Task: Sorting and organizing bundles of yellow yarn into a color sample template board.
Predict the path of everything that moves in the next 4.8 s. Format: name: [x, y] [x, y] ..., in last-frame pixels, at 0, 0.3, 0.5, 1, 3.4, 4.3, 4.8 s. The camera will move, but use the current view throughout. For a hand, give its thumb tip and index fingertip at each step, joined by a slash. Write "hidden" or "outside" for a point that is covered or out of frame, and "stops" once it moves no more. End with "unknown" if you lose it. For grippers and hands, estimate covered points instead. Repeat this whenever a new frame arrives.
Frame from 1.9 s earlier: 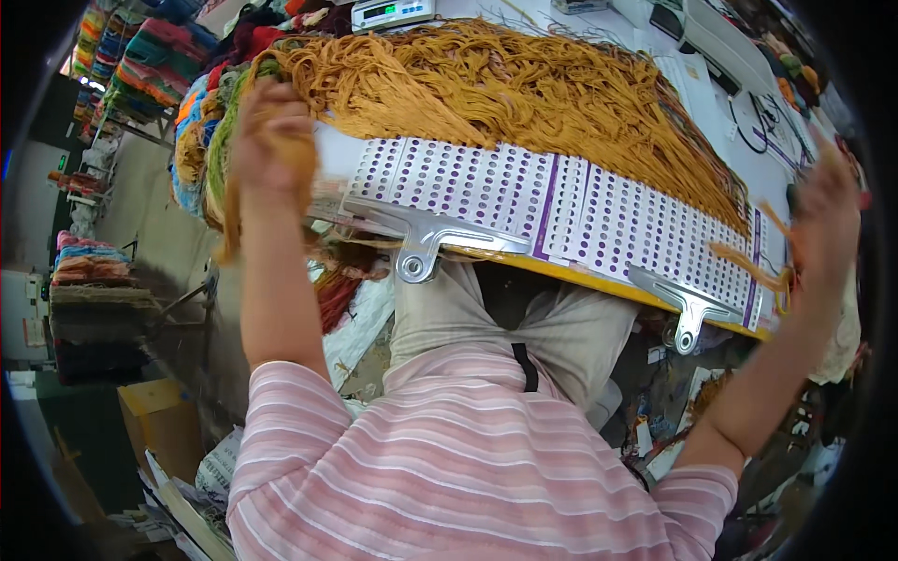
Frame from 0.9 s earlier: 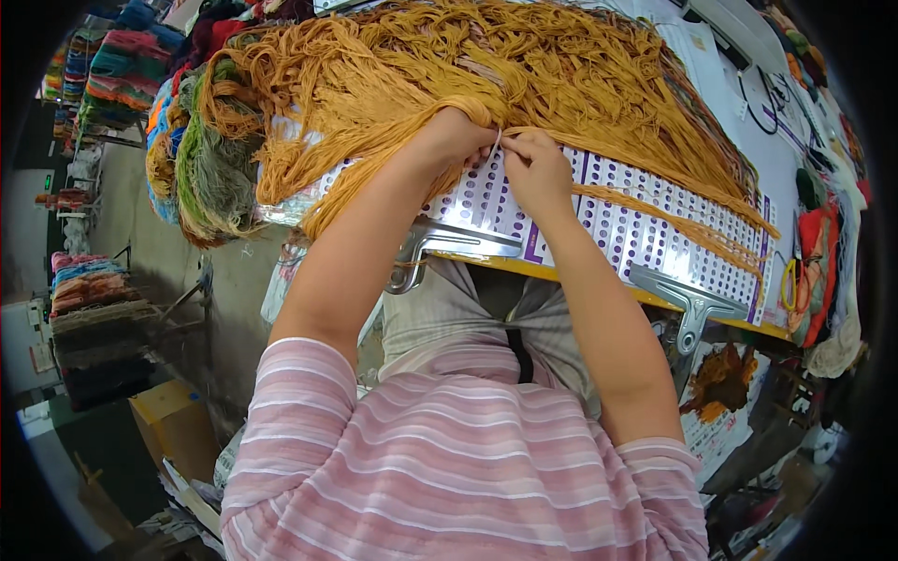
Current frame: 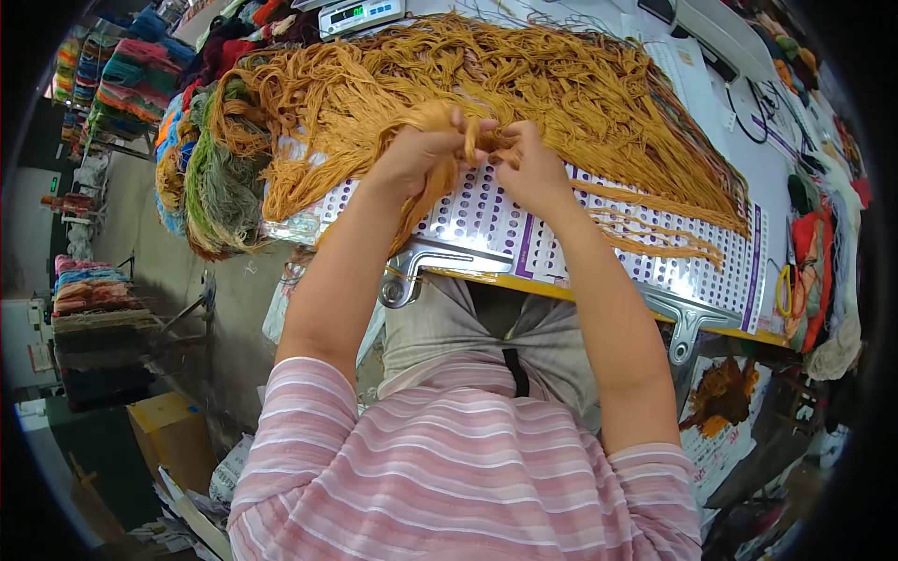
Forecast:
large golden-yellow yarn bundle: [410, 129] [421, 138] [424, 135] [343, 170] [265, 194] [424, 153] [396, 132]
thin yellow yarn strand: [596, 189] [596, 194] [588, 199] [438, 142] hidden hidden hidden
thin yellow yarn strand: hidden hidden hidden hidden [796, 280] [613, 181] [593, 188]
left hand: [462, 128]/[460, 119] [498, 165]/[494, 146] [496, 150]/[484, 136] [345, 117]/[338, 125] [199, 132]/[201, 153] [505, 162]/[501, 167] [432, 111]/[441, 116]

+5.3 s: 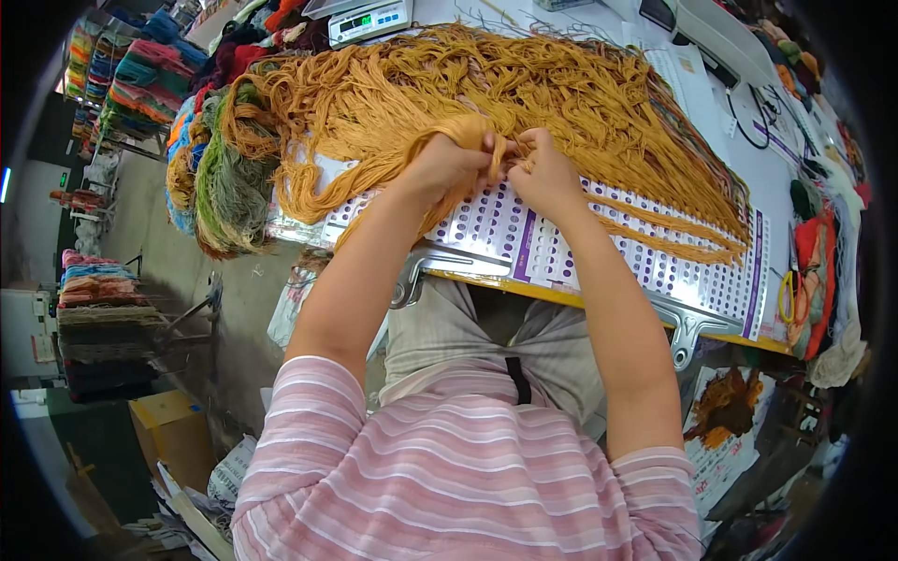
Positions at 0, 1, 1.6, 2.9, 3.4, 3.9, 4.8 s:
large golden-yellow yarn bundle: [421, 137] [368, 178] [311, 138] hidden [341, 220] [259, 177] [436, 164]
thin yellow yarn strand: [603, 203] [454, 152] [419, 127] hidden hidden hidden hidden
thin yellow yarn strand: hidden hidden hidden [426, 222] [534, 153] [807, 288] [625, 194]
left hand: [499, 158]/[497, 145] [363, 129]/[361, 133] [284, 72]/[283, 76] unknown
right hand: [520, 166]/[527, 143] [520, 169]/[531, 169] [511, 178]/[515, 159] [442, 208]/[437, 209] [688, 94]/[675, 87] unknown

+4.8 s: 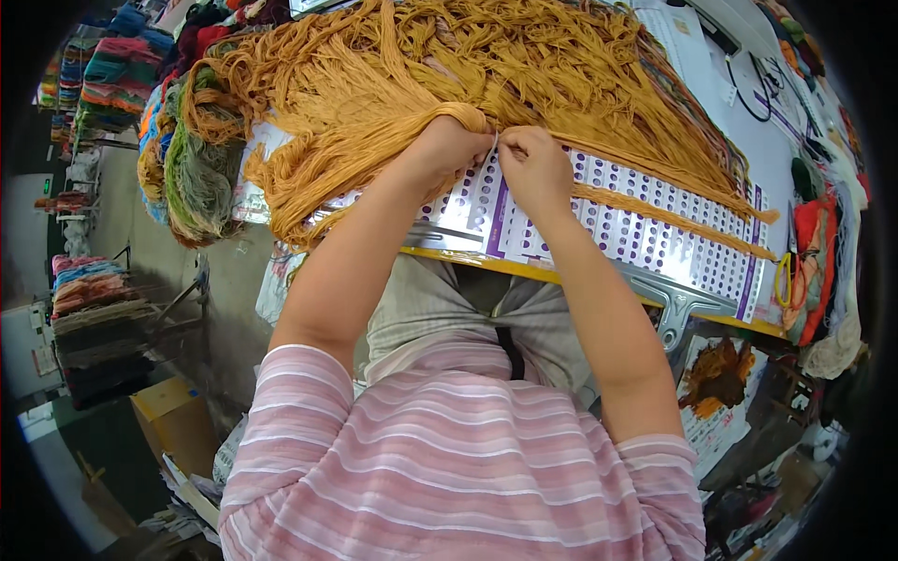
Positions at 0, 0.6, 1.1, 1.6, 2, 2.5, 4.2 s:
large golden-yellow yarn bundle: [400, 133] [360, 114] [401, 124] [344, 141] [339, 143] [310, 111] [251, 48]
thin yellow yarn strand: [610, 161] [593, 167] [599, 171] [433, 120] [432, 117] [427, 97] hidden
left hand: [494, 142]/[492, 147] [416, 78]/[432, 96] [500, 150]/[499, 132] [330, 82]/[329, 90] [318, 73]/[319, 81] [298, 14]/[304, 14] [122, 38]/[147, 16]
right hand: [503, 147]/[505, 144] [508, 142]/[512, 138] [510, 141]/[514, 111] [506, 148]/[518, 146] [508, 144]/[519, 138] [502, 151]/[503, 140] outside/[498, 553]

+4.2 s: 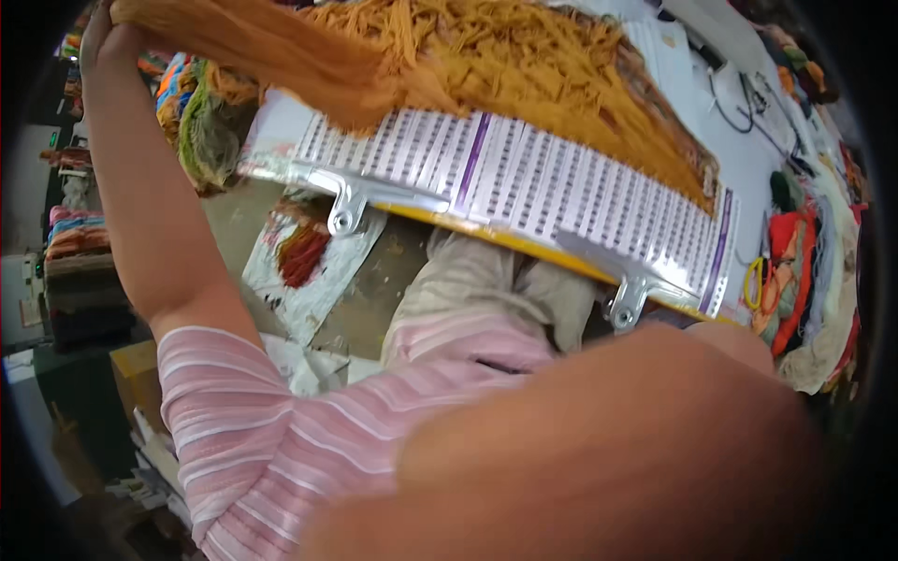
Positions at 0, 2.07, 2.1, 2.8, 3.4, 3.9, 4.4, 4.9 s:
large golden-yellow yarn bundle: [246, 39] [339, 116] [353, 116] [390, 122] [380, 129] [342, 100] [370, 103] [393, 115]
thin yellow yarn strand: hidden [663, 184] [644, 178] [594, 162] [576, 160] [567, 163] stops
left hand: [133, 18]/[157, 0] [438, 102]/[445, 106] [457, 118]/[464, 120] [473, 147]/[468, 145] [477, 130]/[473, 135] [400, 76]/[407, 93] [448, 98]/[454, 82] [485, 127]/[488, 88]
right hand: [475, 411]/[400, 350] [574, 109]/[564, 107] [542, 112]/[533, 117] [491, 128]/[488, 134] [485, 139]/[484, 136] [487, 143]/[488, 135] [492, 130]/[501, 104] [481, 142]/[484, 128]

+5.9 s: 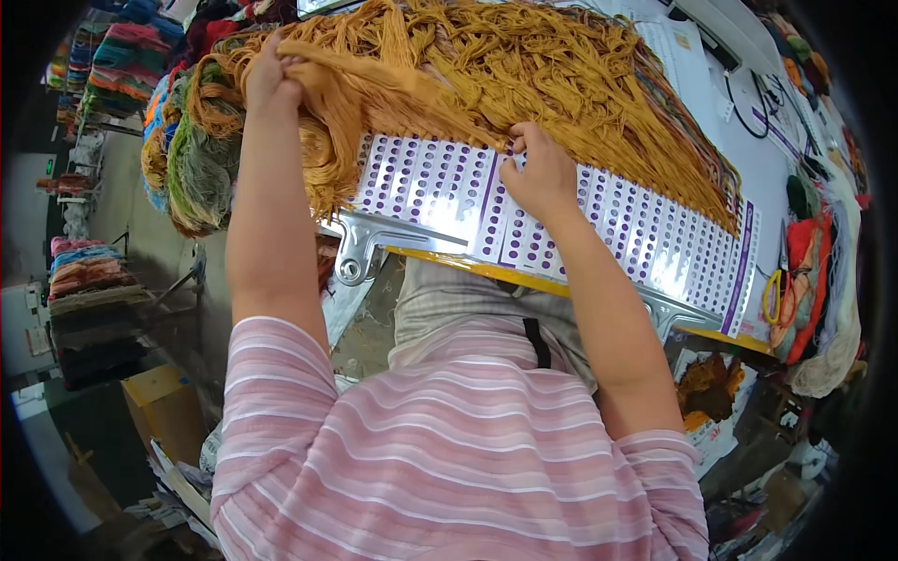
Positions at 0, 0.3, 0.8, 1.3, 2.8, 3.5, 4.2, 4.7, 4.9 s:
large golden-yellow yarn bundle: [323, 105] [313, 94] [364, 152] [347, 149] [407, 134] [423, 137] [402, 117] [407, 115] [423, 126]
thin yellow yarn strand: [414, 98] [441, 106] hidden hidden hidden hidden hidden hidden hidden
thin yellow yarn strand: hidden hidden hidden [510, 117] [639, 198] [632, 192] [610, 184] [622, 188] [626, 202]
left hand: [275, 34]/[285, 27] [289, 9]/outside [316, 94]/[429, 45] [281, 97]/[321, 55] [501, 141]/[507, 148] [517, 156]/[521, 159] [478, 117]/[478, 124] [475, 99]/[484, 96] [523, 149]/[531, 104]
right hand: [513, 159]/[517, 139] [516, 156]/[518, 137] [461, 133]/[479, 109] [614, 99]/[602, 100] [537, 148]/[535, 161] [533, 151]/[535, 155] [534, 169]/[536, 156] [538, 155]/[543, 145] [548, 158]/[553, 127]

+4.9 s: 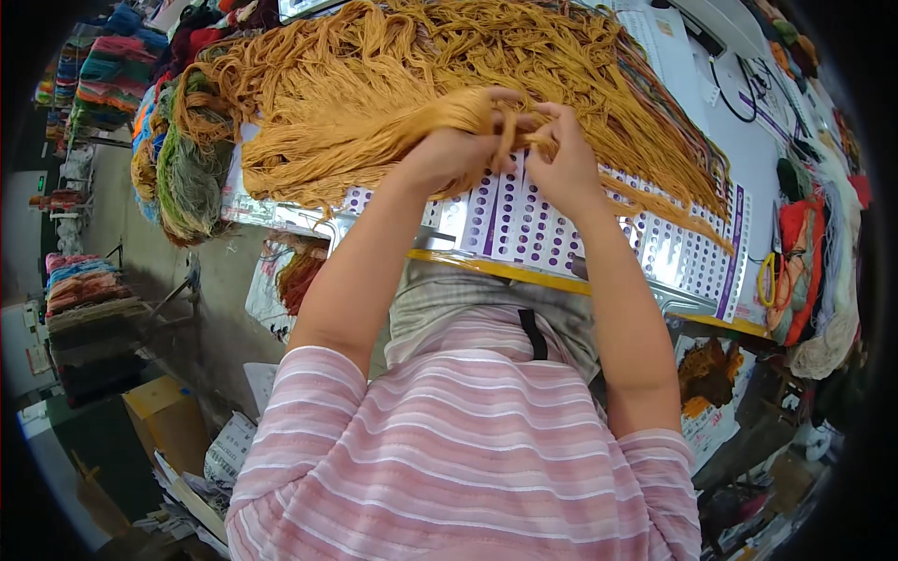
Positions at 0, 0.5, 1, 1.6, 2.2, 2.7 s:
large golden-yellow yarn bundle: [407, 123] [402, 112] [353, 147] [303, 114] [362, 115] [377, 139]
thin yellow yarn strand: [615, 189] [598, 182] [444, 130] [415, 111] hidden hidden
left hand: [508, 141]/[515, 96] [483, 116]/[488, 83] [333, 106]/[342, 104] [253, 38]/[265, 31] [298, 31]/outside [319, 67]/[448, 44]
right hand: [534, 150]/[538, 118] [516, 159]/[525, 146] [535, 140]/[538, 144] [519, 155]/[526, 140] [514, 125]/[521, 95] [502, 88]/[489, 90]

